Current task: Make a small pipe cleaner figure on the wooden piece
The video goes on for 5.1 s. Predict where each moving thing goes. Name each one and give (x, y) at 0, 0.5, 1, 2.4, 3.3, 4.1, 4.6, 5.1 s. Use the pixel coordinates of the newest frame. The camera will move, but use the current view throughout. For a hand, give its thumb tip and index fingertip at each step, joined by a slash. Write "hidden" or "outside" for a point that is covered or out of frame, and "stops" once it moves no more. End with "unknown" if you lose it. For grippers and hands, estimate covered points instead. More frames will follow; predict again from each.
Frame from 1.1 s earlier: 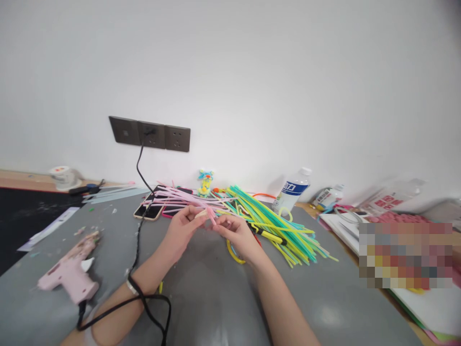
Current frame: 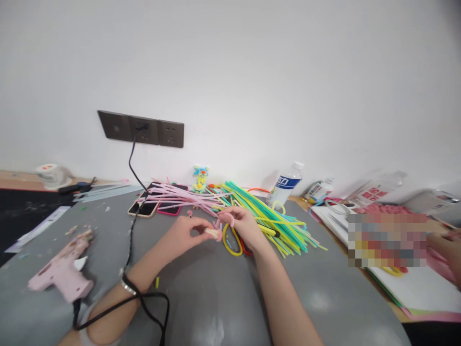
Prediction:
wooden piece wrapped with pink pipe cleaner: (215, 233) (212, 225) (209, 221) (202, 210) (207, 212) (209, 219) stops
left hand: (214, 234)/(217, 235) (211, 227)/(214, 227) (206, 223)/(207, 225) (200, 212)/(198, 217) (204, 215)/(197, 220) (212, 219)/(213, 227) (207, 220)/(206, 209) (207, 223)/(207, 214)
right hand: (219, 216)/(220, 217) (219, 211)/(222, 214) (213, 216)/(216, 218) (214, 220)/(209, 220) (210, 218)/(213, 218) (213, 214)/(212, 225) (210, 217)/(209, 223) (206, 219)/(205, 221)

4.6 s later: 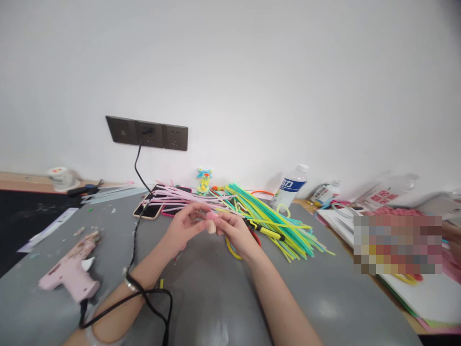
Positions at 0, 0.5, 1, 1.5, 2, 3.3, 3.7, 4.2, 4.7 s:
wooden piece wrapped with pink pipe cleaner: (211, 223) (210, 222) (211, 219) (215, 214) (215, 214) (212, 220) (212, 221) (209, 216) (206, 217)
left hand: (211, 222)/(209, 212) (211, 226)/(210, 217) (201, 213)/(199, 207) (185, 199)/(179, 206) (190, 201)/(192, 210) (213, 222)/(214, 224) (213, 223)/(214, 226) (211, 219)/(204, 220) (205, 220)/(206, 220)
right hand: (213, 219)/(212, 226) (210, 222)/(209, 224) (213, 219)/(211, 218) (217, 215)/(214, 215) (217, 213)/(214, 214) (218, 216)/(215, 209) (217, 217)/(219, 220) (211, 223)/(217, 229) (217, 217)/(221, 216)

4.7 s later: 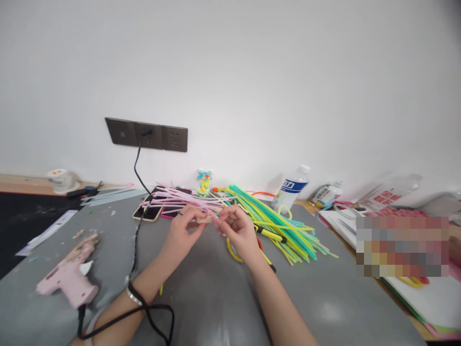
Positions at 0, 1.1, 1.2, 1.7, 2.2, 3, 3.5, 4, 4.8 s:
wooden piece wrapped with pink pipe cleaner: (206, 219) (209, 218) (210, 218) (212, 218) (211, 220) (215, 230) (215, 238) (209, 225) (203, 214)
left hand: (205, 223)/(207, 223) (212, 221)/(208, 217) (212, 222)/(210, 219) (210, 217)/(207, 222) (210, 218)/(209, 220) (213, 227)/(212, 232) (219, 237)/(218, 243) (210, 227)/(209, 232) (205, 213)/(202, 213)
right hand: (218, 220)/(221, 218) (238, 203)/(239, 220) (240, 203)/(241, 214) (217, 221)/(215, 211) (226, 215)/(220, 211) (222, 219)/(217, 210) (217, 221)/(218, 222) (220, 219)/(217, 221) (212, 223)/(213, 231)

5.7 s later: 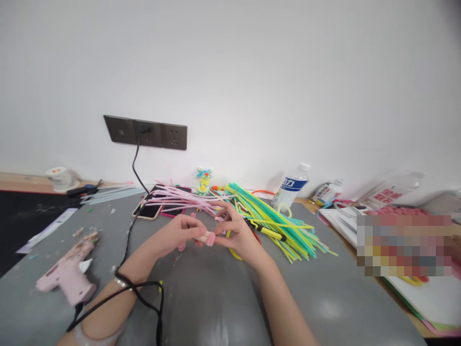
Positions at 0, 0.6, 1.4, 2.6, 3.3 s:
wooden piece wrapped with pink pipe cleaner: (207, 237) (209, 246) (205, 223) (204, 218) (207, 231)
left hand: (209, 232)/(207, 240) (212, 240)/(211, 250) unknown
right hand: (208, 241)/(212, 242) (217, 227)/(205, 222) (213, 226)/(211, 233) (209, 225)/(209, 224) (211, 227)/(212, 231)

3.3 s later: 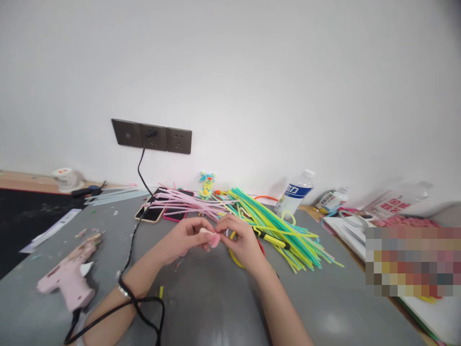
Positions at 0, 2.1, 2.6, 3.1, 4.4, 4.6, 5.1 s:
wooden piece wrapped with pink pipe cleaner: (210, 236) (208, 230) (208, 230) (206, 226) (214, 221) (215, 223) (224, 225)
left hand: (218, 236)/(213, 238) (216, 233)/(213, 230) (216, 233)/(213, 230) (213, 227)/(208, 223) (215, 225)/(213, 221) (213, 222)/(213, 222) (208, 213)/(212, 224)

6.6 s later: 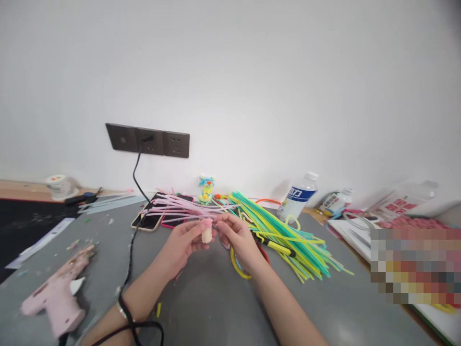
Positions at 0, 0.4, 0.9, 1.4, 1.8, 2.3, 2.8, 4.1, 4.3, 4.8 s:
left hand: (208, 223)/(213, 226) (209, 224)/(215, 227) (212, 228)/(216, 222) (206, 222)/(215, 226) (204, 219)/(213, 229) (203, 218)/(212, 225) (211, 231)/(210, 225) (208, 229)/(206, 219) (209, 232)/(210, 222) (212, 237)/(207, 228)
right hand: (218, 220)/(216, 224) (211, 226)/(212, 225) (206, 232)/(206, 223) (207, 232)/(206, 216) (207, 231)/(204, 217) (208, 228)/(206, 218) (209, 229)/(206, 219) (209, 230)/(213, 235) (209, 232)/(214, 236) (214, 237)/(216, 240)

